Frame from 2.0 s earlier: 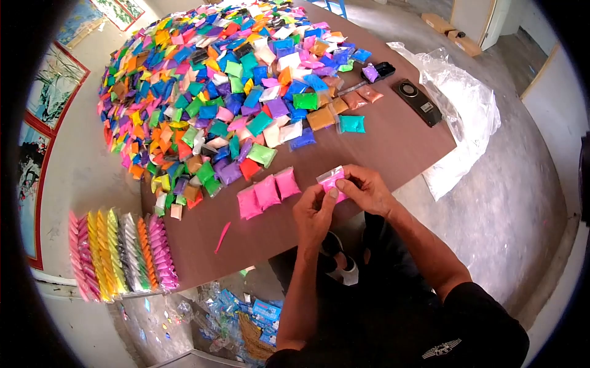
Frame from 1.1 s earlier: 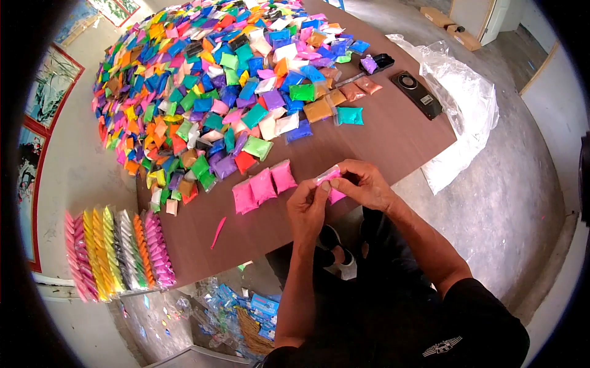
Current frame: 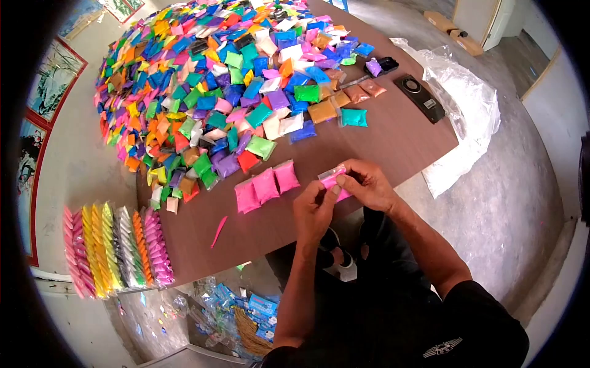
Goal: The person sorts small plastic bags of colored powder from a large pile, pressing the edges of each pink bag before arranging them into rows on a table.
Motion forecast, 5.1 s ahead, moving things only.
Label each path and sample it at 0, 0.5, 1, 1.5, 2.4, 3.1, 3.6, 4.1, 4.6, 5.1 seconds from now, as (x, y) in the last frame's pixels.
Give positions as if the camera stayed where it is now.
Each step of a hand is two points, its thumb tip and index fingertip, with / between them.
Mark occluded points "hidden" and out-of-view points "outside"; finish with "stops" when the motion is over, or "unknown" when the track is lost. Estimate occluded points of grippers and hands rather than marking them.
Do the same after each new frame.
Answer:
left hand: (335, 189)/(332, 186) (334, 186)/(330, 181) (336, 186)/(332, 177) (333, 183)/(330, 177) (331, 181)/(328, 175) (332, 185)/(329, 185) (331, 185)/(329, 186) (326, 182)/(325, 180) (327, 178)/(326, 174) (326, 184)/(326, 182)
right hand: (340, 180)/(338, 179) (340, 180)/(334, 171) (341, 173)/(338, 165) (340, 176)/(337, 172) (342, 178)/(338, 171) (279, 295)/(253, 240) unknown

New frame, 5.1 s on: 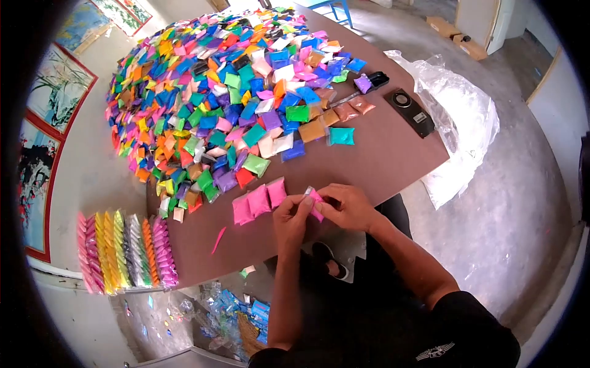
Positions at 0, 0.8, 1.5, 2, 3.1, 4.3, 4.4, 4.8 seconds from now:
left hand: (309, 201)/(310, 199) (309, 204)/(309, 199) (309, 202)/(310, 198) (311, 201)/(312, 198) (321, 205)/(318, 197) (316, 205)/(317, 202) (315, 206)/(316, 203) (320, 207)/(320, 204)
right hand: (321, 205)/(320, 197) (319, 209)/(317, 204) (321, 204)/(320, 199) (322, 205)/(320, 200) (325, 193)/(320, 190) (325, 197)/(322, 195) (323, 199)/(321, 196) (326, 195)/(324, 193)

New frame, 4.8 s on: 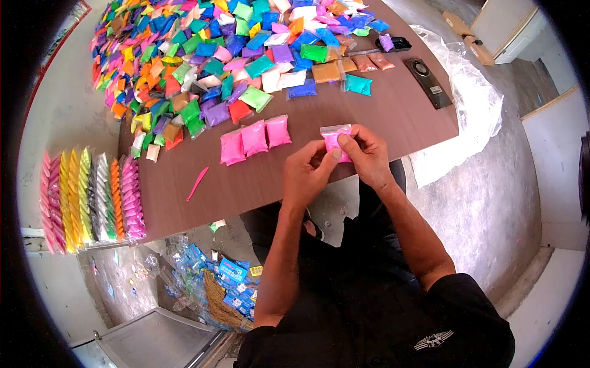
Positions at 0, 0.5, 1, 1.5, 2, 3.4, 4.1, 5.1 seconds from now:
small bag of pink powder: (337, 144) (338, 139) (336, 136) (337, 136) (333, 141) (332, 155) (332, 152) (329, 229)
left hand: (336, 150)/(333, 148) (338, 153)/(333, 148) (334, 149)/(330, 147) (333, 149)/(329, 148) (329, 148)/(326, 146) (326, 148)/(326, 146) (328, 151)/(326, 151) (324, 231)/(325, 231)
right hand: (342, 138)/(338, 137) (342, 136)/(338, 135) (340, 137)/(337, 130) (342, 139)/(338, 130) (338, 144)/(334, 132) (336, 148)/(332, 143) (336, 146)/(333, 140) (333, 226)/(326, 221)

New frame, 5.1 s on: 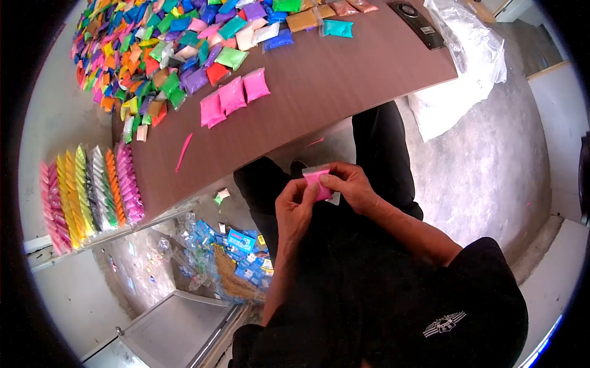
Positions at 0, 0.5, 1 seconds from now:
right hand: (323, 178)/(317, 175) (323, 176)/(326, 161) (328, 174)/(321, 165)

